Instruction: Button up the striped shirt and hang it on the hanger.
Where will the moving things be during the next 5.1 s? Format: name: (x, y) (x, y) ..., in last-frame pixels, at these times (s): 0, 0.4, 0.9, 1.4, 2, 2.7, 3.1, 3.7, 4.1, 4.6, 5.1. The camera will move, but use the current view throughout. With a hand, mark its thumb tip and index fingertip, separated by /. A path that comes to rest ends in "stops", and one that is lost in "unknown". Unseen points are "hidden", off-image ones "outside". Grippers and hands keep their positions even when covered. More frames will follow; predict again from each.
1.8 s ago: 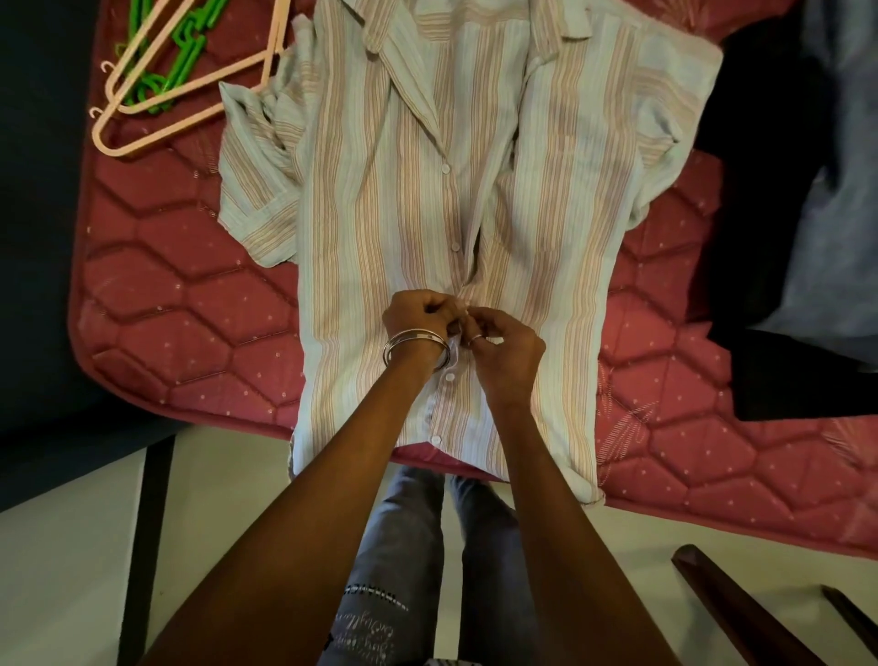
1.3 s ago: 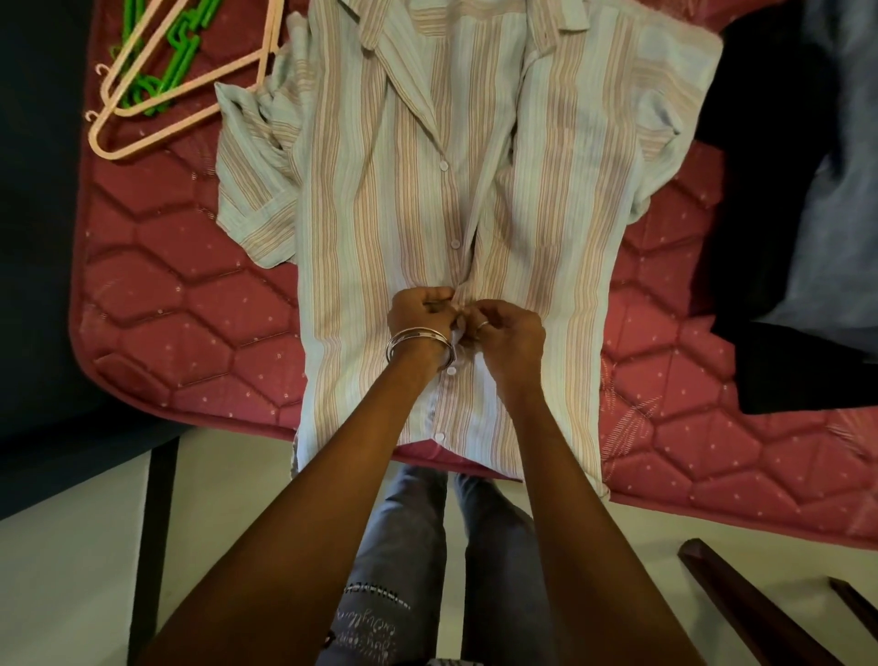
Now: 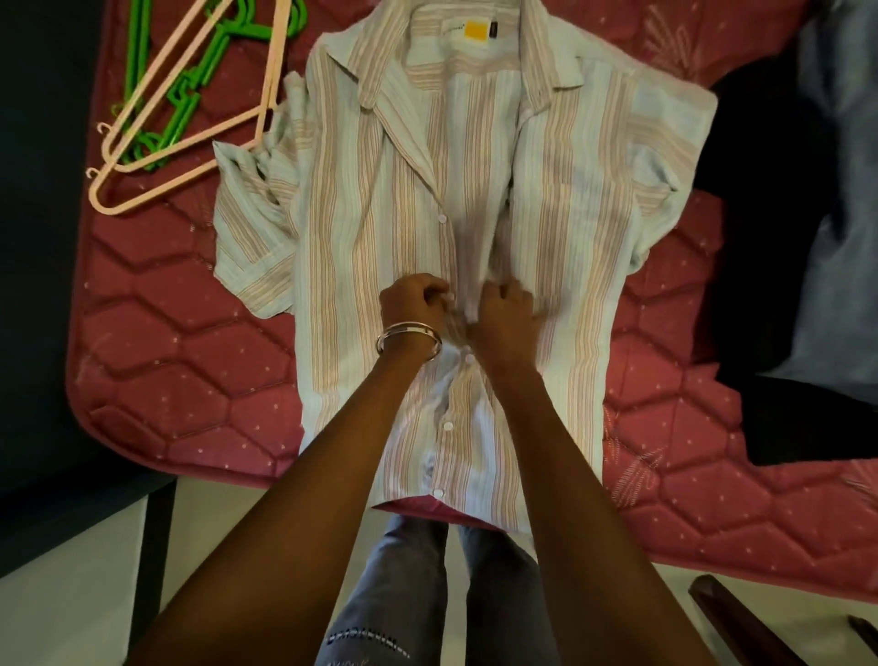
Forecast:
left hand: (439, 293)/(445, 282) (444, 293)/(446, 288) (450, 289)/(453, 279) (453, 286)/(452, 276) (463, 287)/(463, 277) (457, 288)/(457, 281) (450, 286)/(450, 278) (452, 289)/(457, 289) (443, 276)/(448, 274) (431, 228)/(438, 221) (454, 221)/(452, 213)
right hand: (465, 317)/(487, 296) (503, 320)/(497, 308) (475, 299)/(487, 283) (550, 302)/(536, 290) (478, 286)/(480, 270) (478, 291)/(475, 276) (458, 302)/(464, 290) (468, 296)/(464, 292) (470, 304)/(461, 303) (478, 224)/(496, 198) (553, 251)/(548, 238)

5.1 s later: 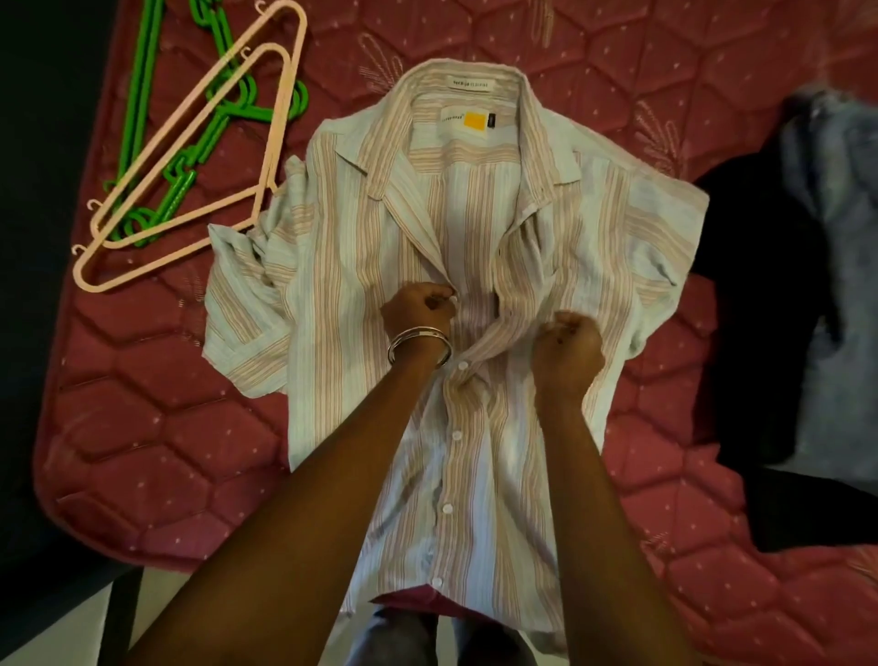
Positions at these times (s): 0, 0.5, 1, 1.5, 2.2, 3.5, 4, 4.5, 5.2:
striped button-up shirt: (460, 357) (462, 358) (465, 356) (464, 353) (460, 356) (460, 356) (462, 346) (448, 310) (398, 297)
peach plastic hanger: (195, 192) (195, 192) (195, 192) (195, 192) (195, 192) (195, 192) (195, 192) (195, 192) (213, 179)
peach plastic hanger: (213, 150) (213, 150) (213, 150) (213, 150) (213, 150) (213, 150) (213, 150) (213, 150) (231, 142)
left hand: (453, 301)/(451, 292) (458, 299)/(453, 292) (468, 273)/(466, 265) (466, 266)/(464, 254) (457, 282)/(459, 281) (398, 204)/(399, 125) (417, 163)/(384, 140) (358, 116)/(361, 108) (107, 274)/(111, 259)
right hand: (553, 335)/(548, 321) (522, 316)/(524, 315) (483, 284)/(493, 261) (479, 269)/(500, 231) (470, 289)/(490, 267) (557, 200)/(568, 180) (527, 158)/(554, 153) (535, 102)/(560, 95) (231, 215)/(266, 204)

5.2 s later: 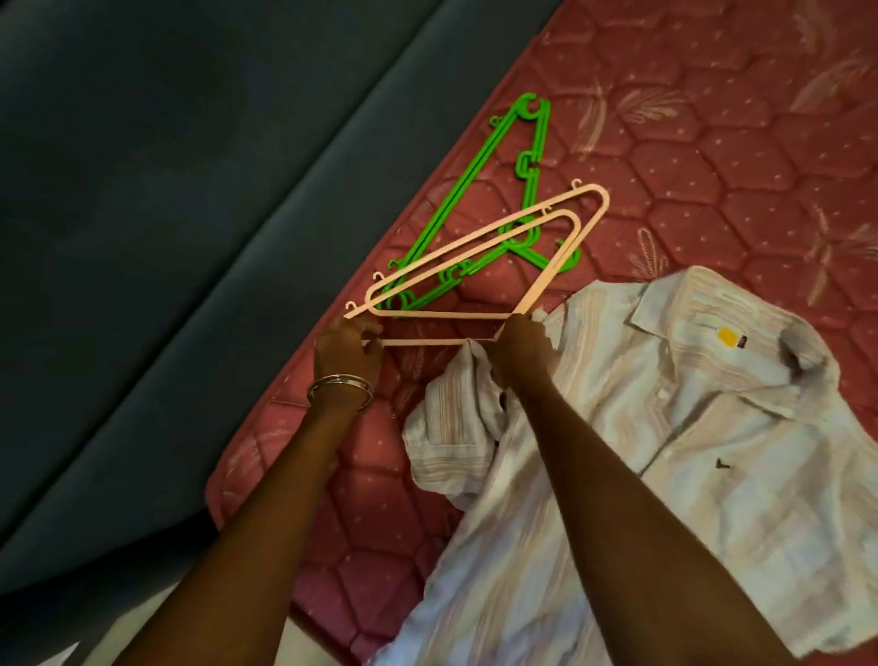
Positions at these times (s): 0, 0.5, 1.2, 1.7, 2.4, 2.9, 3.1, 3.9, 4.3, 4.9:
striped button-up shirt: (631, 501) (631, 501) (638, 533) (613, 543) (613, 543) (613, 543) (615, 510) (603, 499) (607, 487) (587, 482)
peach plastic hanger: (473, 294) (455, 255) (387, 285) (443, 311) (806, 511) (719, 406) (862, 292) (728, 338) (723, 359) (687, 361)
peach plastic hanger: (498, 269) (499, 208) (477, 219) stops
left hand: (373, 345)/(379, 333) (392, 317)/(402, 310) (361, 328)/(357, 328) (374, 391)/(387, 373) outside (754, 380)/(770, 380) (730, 271)/(707, 309) (658, 261)/(633, 270) (688, 264)/(668, 259) (663, 383)/(651, 367)
right hand: (481, 333)/(505, 330) (490, 312)/(497, 325) (528, 401)/(521, 388) (706, 427)/(674, 421) outside outside outside (875, 334)/(867, 325) (856, 333)/(845, 330) (802, 380)/(820, 394)

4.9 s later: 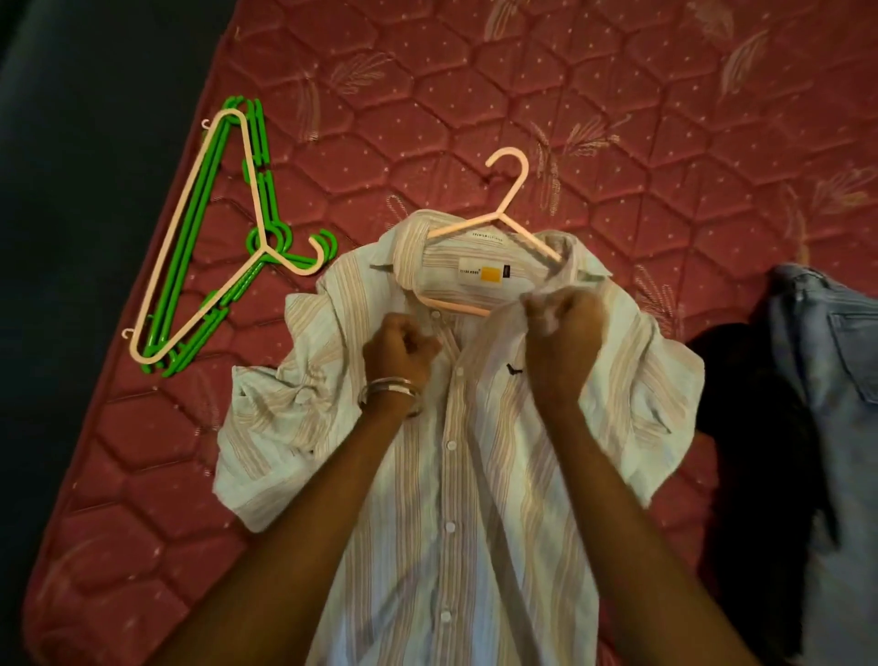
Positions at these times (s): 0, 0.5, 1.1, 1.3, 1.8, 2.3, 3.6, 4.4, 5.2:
striped button-up shirt: (453, 446) (456, 444) (451, 478) (450, 475) (461, 479) (460, 475) (457, 471) stops
left hand: (436, 340)/(421, 329) (455, 455)/(443, 425) (405, 474)/(418, 461) (408, 453)/(427, 430) (448, 438)/(469, 429) (465, 424)/(463, 419) (465, 418)/(459, 420) (469, 413)/(464, 420) (462, 414)/(457, 411)
right hand: (529, 295)/(548, 302) (487, 447)/(494, 446) (467, 480)/(478, 475) (439, 457)/(482, 437) (497, 446)/(497, 441) (483, 445)/(477, 429) (483, 435)/(458, 417) (469, 428)/(472, 419) (468, 426)/(469, 420)

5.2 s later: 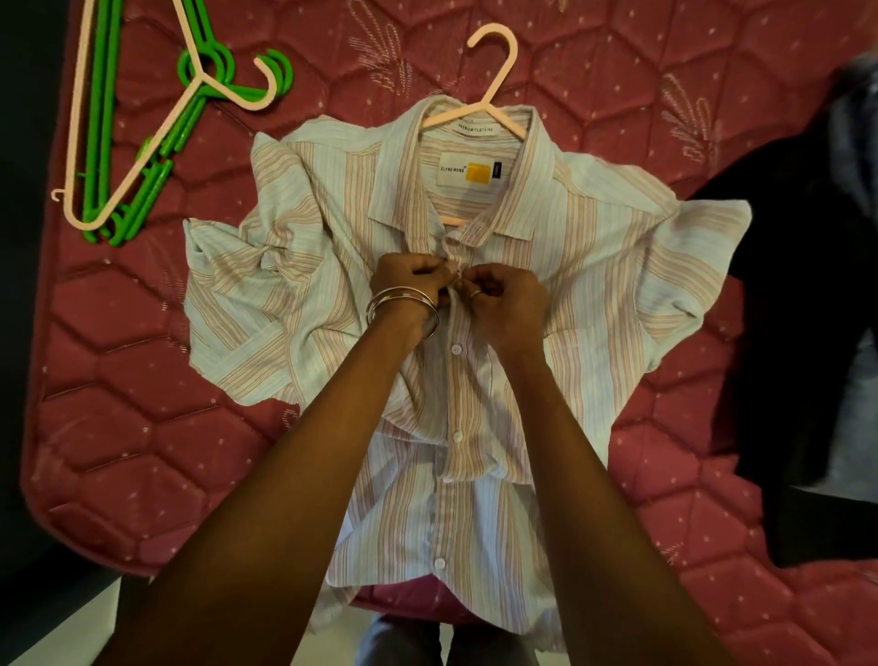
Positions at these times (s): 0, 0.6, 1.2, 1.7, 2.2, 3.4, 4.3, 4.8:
left hand: (456, 267)/(450, 267) (456, 270)/(444, 256) (446, 276)/(446, 275) (448, 267)/(443, 252) (450, 253)/(445, 259) (441, 265)/(433, 258) (401, 245)/(413, 218) (392, 224)/(422, 210)
right hand: (462, 279)/(464, 274) (458, 278)/(461, 269) (454, 285)/(453, 276) (460, 279)/(458, 273) (457, 275)/(461, 268) (460, 284)/(461, 276) (497, 248)/(485, 264) (519, 191)/(522, 201)

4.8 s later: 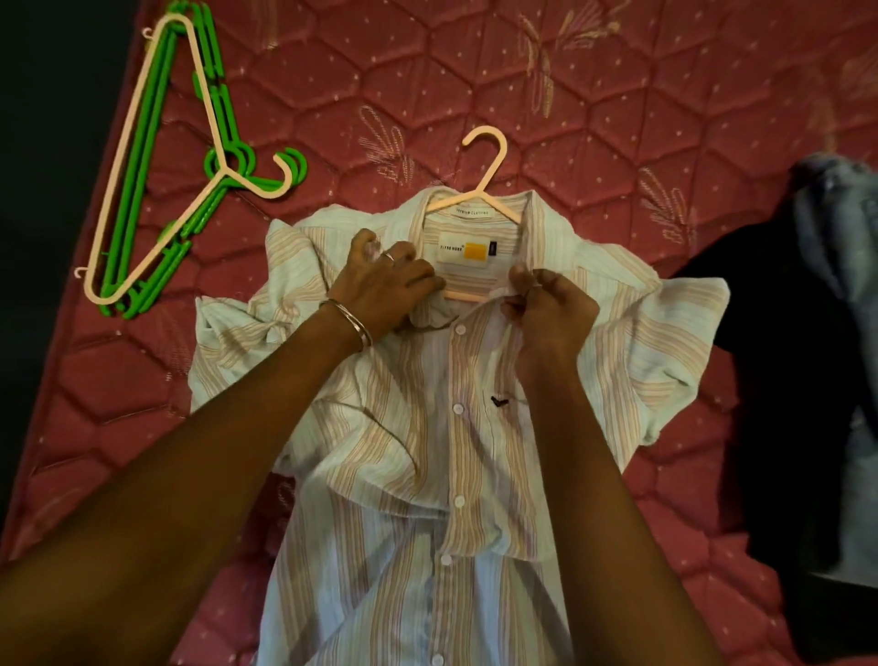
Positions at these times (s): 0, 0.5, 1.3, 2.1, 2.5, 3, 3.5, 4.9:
striped button-up shirt: (458, 419) (458, 417) (460, 416) (456, 415) (458, 414) (459, 416) (459, 414) (441, 598)
peach plastic hanger: (476, 246) (476, 246) (476, 246) (476, 246) (476, 246) (476, 246) (476, 246) outside
left hand: (394, 298)/(422, 286) (445, 271)/(445, 261) (484, 266)/(466, 257) (460, 270)/(447, 270) (461, 269)/(456, 265) (445, 275)/(453, 261) (447, 277)/(471, 231) outside
right hand: (512, 272)/(515, 282) (497, 267)/(500, 276) (478, 279)/(477, 268) (460, 291)/(465, 281) (466, 295)/(470, 285) (459, 290)/(457, 285) (466, 286)/(470, 298) unknown

